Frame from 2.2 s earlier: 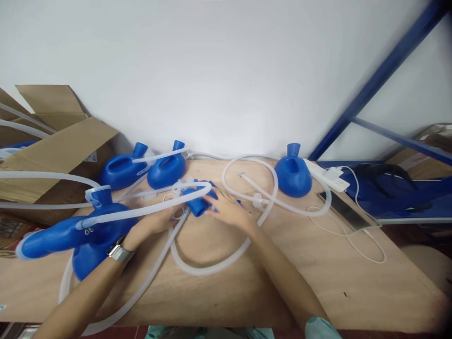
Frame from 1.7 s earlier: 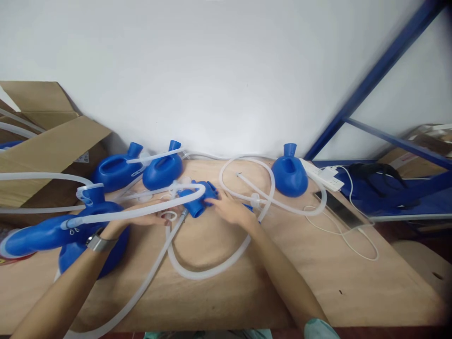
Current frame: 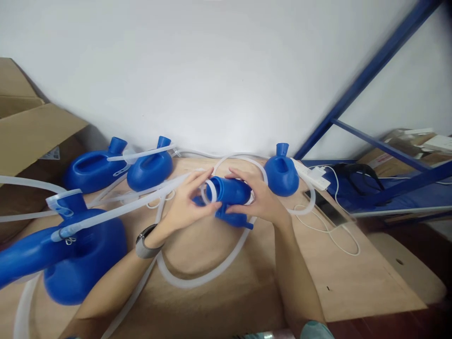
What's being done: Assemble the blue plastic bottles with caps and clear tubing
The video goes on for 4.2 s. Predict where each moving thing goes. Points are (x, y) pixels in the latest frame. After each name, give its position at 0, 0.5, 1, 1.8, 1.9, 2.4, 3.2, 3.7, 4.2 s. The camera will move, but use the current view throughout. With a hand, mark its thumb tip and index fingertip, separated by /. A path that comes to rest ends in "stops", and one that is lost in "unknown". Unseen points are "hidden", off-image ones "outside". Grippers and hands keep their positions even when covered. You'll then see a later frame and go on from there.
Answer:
white plastic ring: (210, 192) (214, 191) (215, 199) (219, 203) (220, 204) (202, 178) (195, 187) stops
blue funnel cup with handle: (232, 191) (237, 197) (236, 201) (234, 201) (235, 202) (211, 186) (203, 188) (201, 195) (201, 195)
left hand: (220, 203)/(216, 168) (220, 206)/(223, 173) (218, 217)/(224, 184) (221, 223)/(227, 190) (221, 223)/(228, 192) (193, 180)/(196, 160) (160, 191)/(162, 195) (159, 195)/(159, 199) (161, 190)/(160, 191)
right hand: (225, 212)/(224, 169) (241, 212)/(234, 181) (240, 216)/(229, 186) (242, 215)/(227, 190) (243, 211)/(229, 192) (215, 194)/(214, 177) (210, 194)/(212, 178) (212, 199)/(214, 184) (213, 200)/(215, 183)

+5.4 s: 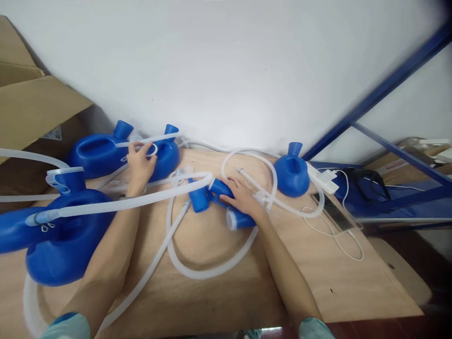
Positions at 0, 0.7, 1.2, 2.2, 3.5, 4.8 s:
white plastic ring: (150, 150) (160, 150) (173, 159) (224, 191) hidden (207, 185)
blue plastic bottle: (161, 158) (156, 175) (155, 201) (238, 221) (221, 175) (253, 199)
left hand: (154, 154)/(152, 141) (158, 155)/(161, 144) (174, 173)/(181, 160) (223, 191)/(233, 177) (239, 204)/(244, 187) (209, 203)/(220, 174)
right hand: (221, 194)/(220, 178) (194, 167)/(188, 151) (173, 154)/(180, 159) unknown

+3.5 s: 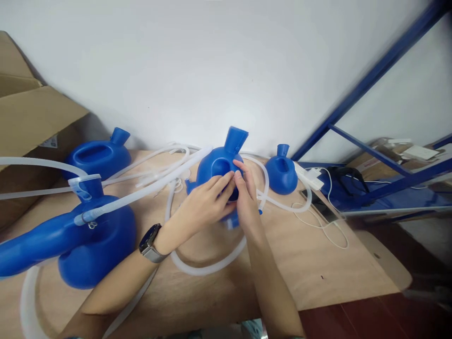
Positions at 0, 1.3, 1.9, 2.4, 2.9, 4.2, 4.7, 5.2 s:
blue funnel cup with handle: (220, 192) (220, 192) (220, 192) (220, 192) (220, 192) (220, 192) (194, 190) (180, 185)
blue funnel cup with translucent cap: (232, 220) (232, 220) (232, 220) (232, 220) (232, 220) (232, 220) (235, 192) (224, 185)
white plastic ring: hidden (207, 182) (214, 190) (220, 191) (226, 192) (249, 212) (213, 206) (200, 200)
blue plastic bottle: (218, 174) (248, 194) (254, 196) (259, 197) (261, 197) (284, 237) (252, 220) (236, 209)
short blue elbow connector: hidden hidden hidden hidden hidden hidden (209, 176) (201, 167)
left hand: (235, 199)/(239, 184) (208, 199)/(217, 173) (215, 202)/(223, 178) (216, 201)/(230, 182) (219, 204)/(232, 187) unknown
right hand: (236, 171)/(232, 161) (242, 196)/(234, 180) (247, 199)/(239, 184) (249, 198)/(240, 183) (253, 201)/(241, 185) (279, 230)/(269, 212) (244, 220)/(236, 202) (228, 208)/(222, 193)

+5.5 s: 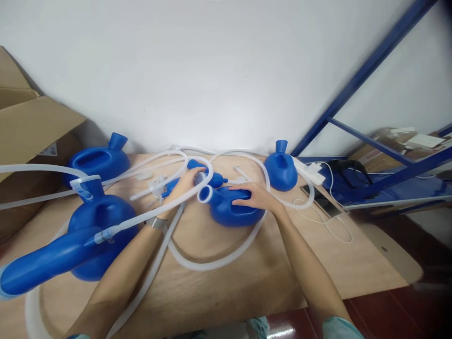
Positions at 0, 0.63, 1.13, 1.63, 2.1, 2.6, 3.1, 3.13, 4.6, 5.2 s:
blue funnel cup with translucent cap: (212, 180) (216, 172) (219, 171) (247, 165) (221, 171) (201, 160) (195, 161) (193, 160) (196, 167) (224, 171)
clear tubing with cap and clip: (293, 206) (293, 206) (293, 206) (293, 206) (293, 206) (296, 207) (306, 185) (305, 185) (299, 201) (303, 203)
left hand: (205, 182)/(207, 169) (207, 171)/(202, 156) (214, 178)/(207, 162) (187, 155)/(207, 158) (212, 179)/(197, 158) (188, 154)/(181, 155) (180, 150)/(177, 153) (176, 148)/(176, 152) (179, 165)/(175, 149) (209, 192)/(195, 170)
right hand: (231, 203)/(226, 189) (222, 184)/(222, 158) (212, 180)/(213, 156) (237, 175)/(238, 154) (215, 184)/(214, 153) (250, 178)/(250, 177) (256, 172)/(253, 173) (254, 174)/(252, 175) (242, 161)/(246, 182) (254, 159)/(262, 183)

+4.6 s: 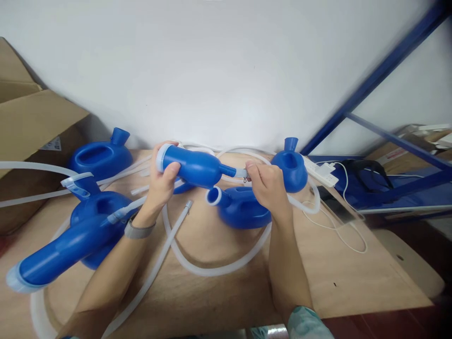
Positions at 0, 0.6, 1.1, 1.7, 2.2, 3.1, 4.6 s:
blue funnel cup with translucent cap: (194, 167) (211, 177) (224, 183) (202, 166) (206, 177) (214, 185) (184, 167)
clear tubing with cap and clip: (311, 208) (315, 210) (323, 210) (335, 181) (347, 147) (327, 138) (340, 73)
left hand: (178, 164)/(175, 146) (209, 194)/(194, 170) (211, 197)/(213, 172) (201, 176)/(185, 152) (202, 168)/(191, 163) (212, 205)/(210, 194) (182, 169)/(163, 150)
right hand: (247, 161)/(250, 183) (260, 159)/(268, 185) (257, 161)/(266, 183) (242, 171)/(230, 157) (244, 165)/(242, 180) (247, 163)/(252, 189) (266, 157)/(243, 166)

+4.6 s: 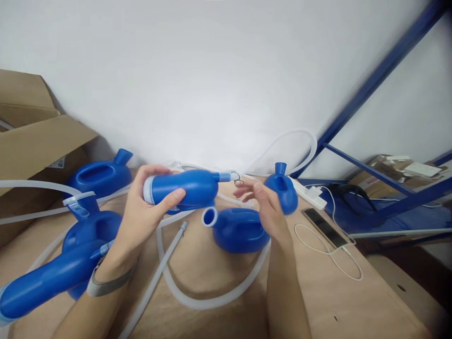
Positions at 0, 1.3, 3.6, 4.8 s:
blue funnel cup with translucent cap: (186, 189) (192, 195) (198, 185) (176, 165)
clear tubing with cap and clip: (300, 131) (306, 141) (309, 136) (266, 101)
left hand: (185, 191)/(168, 173) (194, 196)/(179, 180) (196, 185)/(184, 177) (169, 167)/(159, 167)
right hand: (256, 183)/(237, 189) (235, 188)/(226, 201) (270, 283)/(248, 268) (298, 188)/(299, 186)

